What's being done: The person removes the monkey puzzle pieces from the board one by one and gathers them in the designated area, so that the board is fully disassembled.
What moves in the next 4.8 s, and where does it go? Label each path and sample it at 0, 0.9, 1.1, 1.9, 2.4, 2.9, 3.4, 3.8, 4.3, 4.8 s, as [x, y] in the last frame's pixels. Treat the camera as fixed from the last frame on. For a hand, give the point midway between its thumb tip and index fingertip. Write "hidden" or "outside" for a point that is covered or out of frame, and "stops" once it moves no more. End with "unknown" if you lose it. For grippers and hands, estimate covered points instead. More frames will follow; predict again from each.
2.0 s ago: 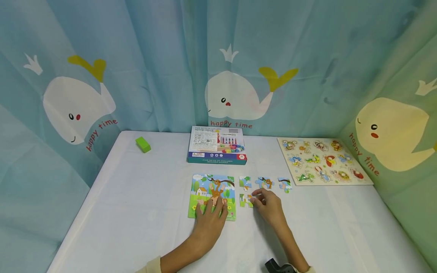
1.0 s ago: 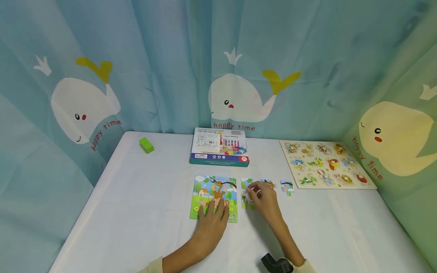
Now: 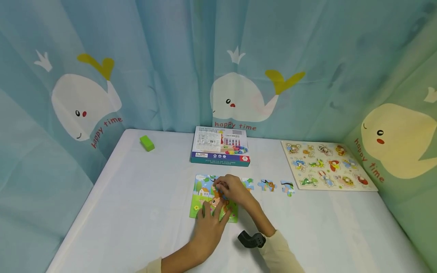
puzzle piece with monkey body and half face: [215, 195] [215, 195] [216, 195] [216, 193] [216, 192] [218, 191] [225, 188] [241, 186] [260, 194] [269, 205]
right hand: [224, 186] [223, 186] [223, 186] [223, 189] [223, 185] [227, 183] [237, 179] [252, 178] [273, 186] [281, 200]

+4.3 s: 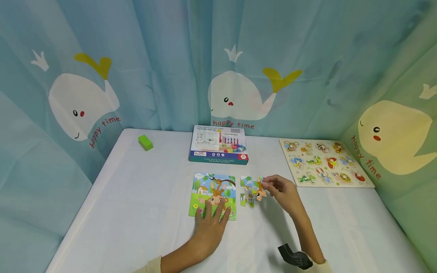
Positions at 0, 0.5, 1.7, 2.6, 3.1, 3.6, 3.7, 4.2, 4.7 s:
puzzle piece with monkey body and half face: [258, 191] [267, 202] stops
right hand: [271, 184] [279, 197] [280, 197] [280, 195] [247, 188] [228, 192] stops

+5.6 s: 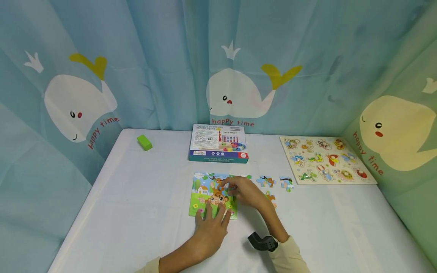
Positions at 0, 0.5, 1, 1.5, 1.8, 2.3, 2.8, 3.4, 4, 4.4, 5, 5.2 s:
puzzle piece with monkey eye and ear: [227, 193] [236, 186] [276, 191] [290, 202] stops
right hand: [233, 189] [250, 180] [291, 184] [305, 196] [304, 197] [303, 198] [305, 196] [252, 181] [215, 189] [210, 191] stops

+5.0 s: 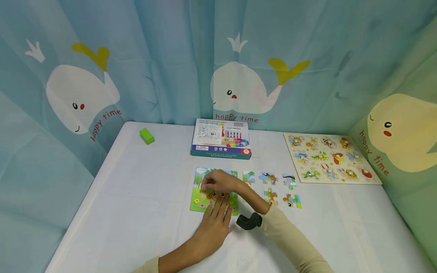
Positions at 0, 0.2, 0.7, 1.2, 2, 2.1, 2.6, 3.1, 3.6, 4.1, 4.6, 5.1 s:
green corner puzzle piece with yellow flower: [199, 201] [200, 201] [200, 197] [204, 189] [232, 184] [236, 183] [252, 206] [251, 217] stops
left hand: [240, 218] [240, 218] [240, 219] [240, 220] [240, 220] [240, 219] [240, 219] [240, 219] [240, 219] [240, 220] [239, 210] [214, 188]
right hand: [211, 189] [211, 190] [211, 190] [215, 180] [240, 176] [244, 177] [263, 200] [261, 212] [261, 213] [261, 213] [255, 202] [230, 196]

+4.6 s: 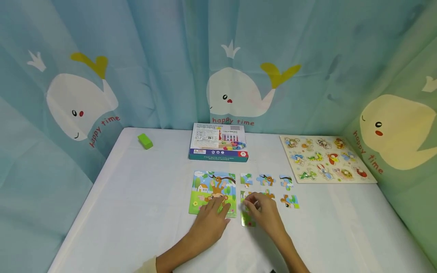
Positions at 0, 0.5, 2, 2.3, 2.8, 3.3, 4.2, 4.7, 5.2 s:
green edge puzzle piece with monkey mouth: hidden [212, 207] [212, 205] [213, 205] [213, 204] [213, 204] [213, 202] [218, 193] [249, 195]
left hand: [237, 212] [212, 191] [206, 195] stops
right hand: [253, 203] [228, 198] [224, 206] [224, 206] [224, 205] [223, 205] [225, 199] [231, 189] [261, 191]

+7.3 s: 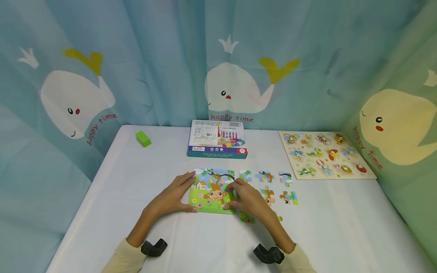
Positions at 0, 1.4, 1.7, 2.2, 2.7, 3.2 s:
green corner puzzle piece with pink flower: [227, 202] [226, 200] [227, 199] [227, 198] [226, 196] [230, 190]
right hand: [233, 200] [231, 201] [230, 199] [231, 199] [231, 196] [241, 182]

